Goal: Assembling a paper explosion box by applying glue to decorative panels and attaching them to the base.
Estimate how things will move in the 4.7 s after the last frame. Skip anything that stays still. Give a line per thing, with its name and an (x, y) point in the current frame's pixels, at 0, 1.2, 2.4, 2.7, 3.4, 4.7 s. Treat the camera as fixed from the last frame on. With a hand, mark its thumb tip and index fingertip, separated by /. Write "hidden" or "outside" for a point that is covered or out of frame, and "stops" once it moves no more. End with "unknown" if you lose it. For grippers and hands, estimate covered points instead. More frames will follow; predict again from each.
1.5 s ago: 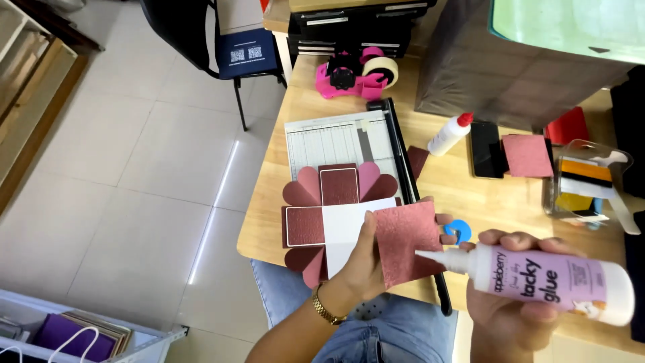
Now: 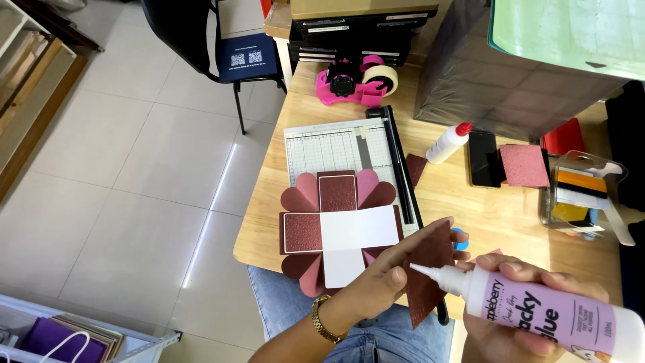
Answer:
dusky red textured square paper panel: (428, 272) (428, 278) (425, 284) (423, 284) (413, 277) (393, 267)
tacky glue bottle with lilac label: (544, 313) (551, 304) (568, 290) (571, 293) (558, 306) (551, 328)
left hand: (400, 270)/(449, 222) (397, 279)/(449, 225) (393, 288)/(445, 229) (390, 287)/(445, 228) (372, 283)/(434, 222) (349, 275)/(413, 209)
right hand: (539, 344)/(552, 286) (548, 336)/(564, 277) (560, 315)/(581, 266) (573, 321)/(587, 269) (549, 333)/(571, 284) (548, 352)/(564, 299)

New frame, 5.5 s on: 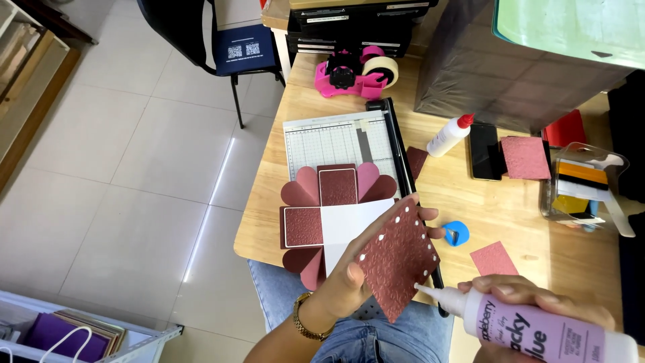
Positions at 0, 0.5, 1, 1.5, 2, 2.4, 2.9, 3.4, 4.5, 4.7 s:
dusky red textured square paper panel: (398, 258) (398, 258) (399, 256) (403, 256) (407, 258) (413, 264) (418, 268) (416, 271) stops
tacky glue bottle with lilac label: (534, 333) (527, 340) (520, 345) (518, 348) (524, 341) (525, 337) (532, 330) (544, 306) (556, 284) (561, 295)
left hand: (352, 271)/(416, 198) (353, 269)/(415, 197) (354, 269)/(415, 196) (360, 269)/(417, 196) (367, 273)/(422, 202) (375, 275)/(428, 205) (380, 280)/(434, 211) (379, 283)/(435, 215) (379, 285)/(440, 214) (374, 283)/(436, 213)
right hand: (522, 347)/(553, 293) outside/(548, 305) outside/(533, 315) (557, 357)/(529, 312) (509, 359)/(529, 305) outside/(529, 304) (539, 341)/(534, 294) (561, 347)/(568, 279) (559, 315)/(576, 253) (567, 327)/(570, 267)

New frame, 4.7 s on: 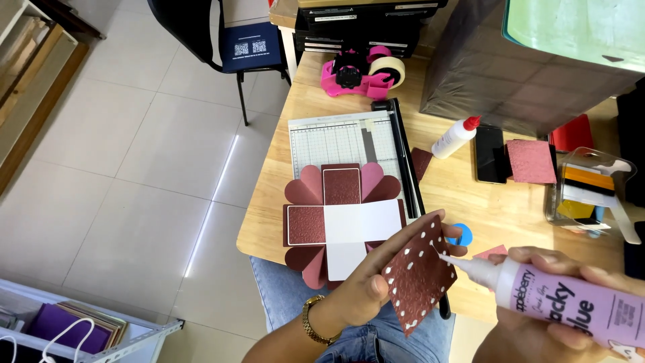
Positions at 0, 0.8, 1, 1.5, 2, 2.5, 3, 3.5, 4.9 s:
dusky red textured square paper panel: (420, 273) (414, 270) (413, 267) (414, 266) (417, 270) (416, 272) (411, 268) (413, 265) (307, 239)
tacky glue bottle with lilac label: (566, 300) (559, 314) (555, 325) (536, 340) (531, 333) (547, 311) (555, 312) (537, 314) (531, 233)
left hand: (379, 282)/(442, 214) (369, 277)/(435, 210) (368, 276)/(431, 208) (371, 279)/(431, 209) (380, 282)/(435, 214) (376, 284)/(437, 214) (370, 277)/(433, 210) (372, 275)/(433, 210) (268, 237)/(311, 198)
right hand: (572, 332)/(576, 272) (566, 348)/(567, 284) outside/(555, 294) outside/(541, 303) (525, 351)/(544, 294) (565, 355)/(563, 281) (565, 349)/(564, 280) (557, 354)/(557, 286) (515, 231)/(518, 222)

